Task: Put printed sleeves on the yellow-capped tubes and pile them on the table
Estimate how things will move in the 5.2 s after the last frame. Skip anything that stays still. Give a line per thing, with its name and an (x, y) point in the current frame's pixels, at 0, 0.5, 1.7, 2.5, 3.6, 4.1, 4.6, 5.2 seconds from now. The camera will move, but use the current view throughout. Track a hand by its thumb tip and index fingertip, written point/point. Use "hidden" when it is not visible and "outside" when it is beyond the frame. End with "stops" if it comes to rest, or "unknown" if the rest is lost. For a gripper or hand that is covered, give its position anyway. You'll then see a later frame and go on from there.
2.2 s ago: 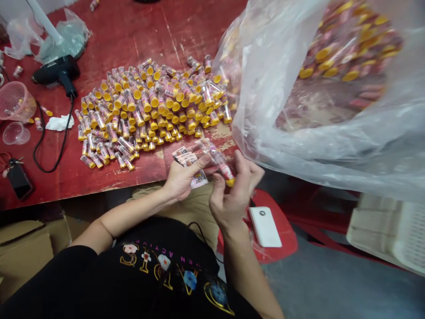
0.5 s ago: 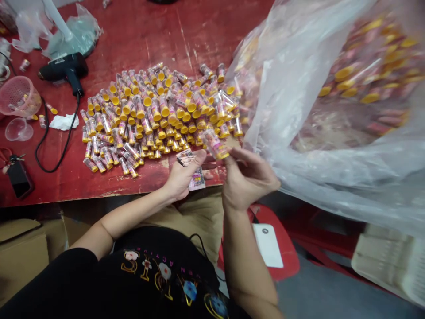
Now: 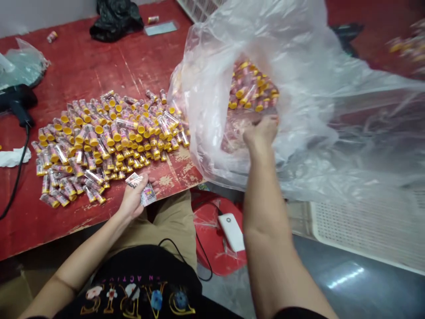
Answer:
stack of printed sleeves: (141, 188) (154, 188) (146, 194) (157, 205) (150, 192) (135, 191) (153, 182) (147, 195)
yellow-capped tube: hidden (267, 120) hidden (185, 211) (166, 184) hidden hidden hidden
left hand: (150, 174)/(149, 173) (162, 175)/(160, 173) (158, 177)/(154, 178) (182, 206)/(175, 198) (171, 186)/(169, 177) (145, 181)/(142, 176) (168, 173)/(157, 174) (172, 188)/(162, 181)

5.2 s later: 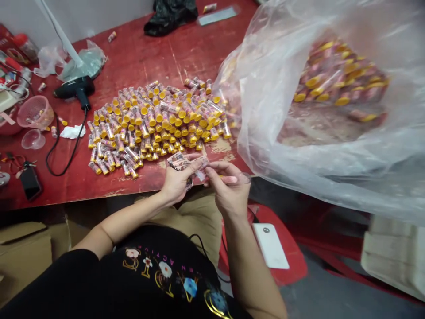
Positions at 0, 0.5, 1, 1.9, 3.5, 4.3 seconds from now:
stack of printed sleeves: (181, 167) (174, 169) (177, 166) (180, 170) (187, 170) (195, 163)
yellow-capped tube: (220, 175) (216, 181) (211, 186) (215, 188) (209, 162) hidden
left hand: (209, 159)/(198, 158) (194, 152)/(184, 151) (195, 155)/(187, 155) (191, 151)/(183, 151) (200, 151)/(196, 153) (213, 152)/(200, 154)

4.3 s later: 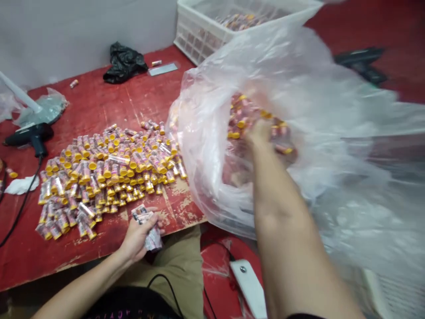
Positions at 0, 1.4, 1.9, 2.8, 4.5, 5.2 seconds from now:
stack of printed sleeves: (147, 226) (128, 239) (133, 256) (123, 236) hidden (120, 252)
yellow-capped tube: hidden hidden (163, 264) (130, 218) hidden hidden
yellow-capped tube: (284, 149) (284, 149) (284, 149) hidden (174, 214) (188, 218)
left hand: (161, 214)/(153, 210) (141, 228)/(136, 218) (147, 255)/(148, 236) (126, 220)/(132, 209) unknown

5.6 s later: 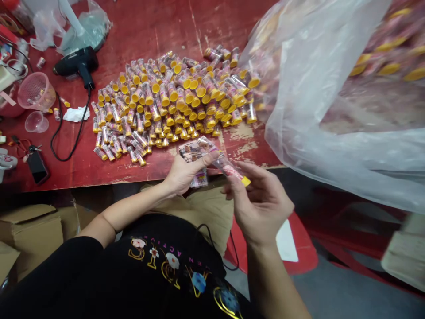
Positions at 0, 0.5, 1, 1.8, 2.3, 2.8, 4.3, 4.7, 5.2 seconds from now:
stack of printed sleeves: (194, 159) (192, 166) (193, 170) (173, 162) (209, 144) (200, 146) (228, 154) (226, 152) (229, 151)
yellow-capped tube: (233, 172) (220, 166) (219, 165) hidden hidden hidden hidden hidden hidden
yellow-capped tube: hidden hidden hidden hidden (412, 30) (254, 160) outside (327, 184) (299, 192)
left hand: (227, 152)/(212, 153) (224, 166)/(214, 164) (221, 163)/(217, 171) (186, 152)/(185, 150) (234, 127)/(213, 136) (238, 135)/(213, 148) (276, 124)/(246, 136) (264, 132)/(241, 143) (272, 127)/(249, 142)
right hand: (228, 176)/(236, 164) (215, 184)/(226, 161) (225, 179)/(228, 163) (353, 28)/(345, 30) (364, 50)/(375, 44) (238, 145)/(234, 152) outside (318, 187)/(369, 183) (297, 201)/(320, 198)

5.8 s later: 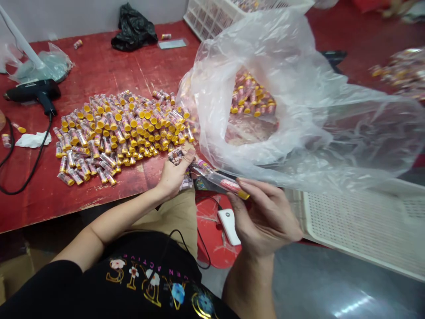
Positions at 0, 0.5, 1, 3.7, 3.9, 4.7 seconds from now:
stack of printed sleeves: (180, 163) (186, 163) (185, 169) (163, 165) (161, 167) (165, 174)
yellow-capped tube: (227, 184) (218, 176) (207, 185) hidden hidden hidden
yellow-capped tube: hidden hidden hidden (217, 170) (216, 171) (206, 183)
left hand: (200, 146)/(191, 160) (216, 156)/(199, 157) (222, 171)/(205, 167) (183, 146)/(171, 162) (180, 149)/(167, 162) (181, 156)/(175, 170)
right hand: (227, 192)/(240, 182) (232, 194)/(230, 178) (216, 190)/(219, 176) (203, 162)/(198, 165) (223, 173)/(208, 166) (206, 187)/(218, 179)

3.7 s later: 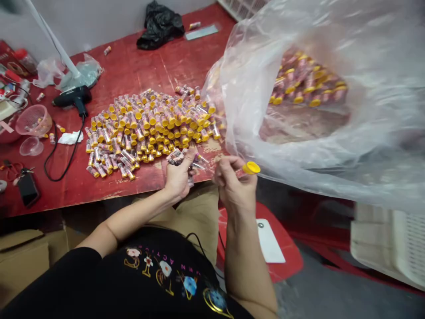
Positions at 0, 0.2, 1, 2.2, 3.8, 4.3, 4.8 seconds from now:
stack of printed sleeves: (180, 162) (177, 164) (183, 172) (184, 176) (192, 155) (191, 163) (186, 164)
yellow-capped tube: (243, 170) (241, 171) (228, 183) (199, 173) hidden hidden hidden
yellow-capped tube: hidden hidden hidden hidden (319, 101) (232, 173) (228, 182)
left hand: (202, 142)/(189, 159) (199, 145)/(185, 159) (201, 154)/(193, 168) (204, 168)/(199, 174) (212, 144)/(197, 151) (218, 146)/(204, 161) (206, 140)/(195, 157)
right hand: (226, 160)/(221, 163) (248, 172)/(232, 165) (227, 188)/(242, 180) (204, 180)/(208, 171) (289, 95)/(287, 99) (221, 161)/(223, 165) (217, 185)/(228, 171)

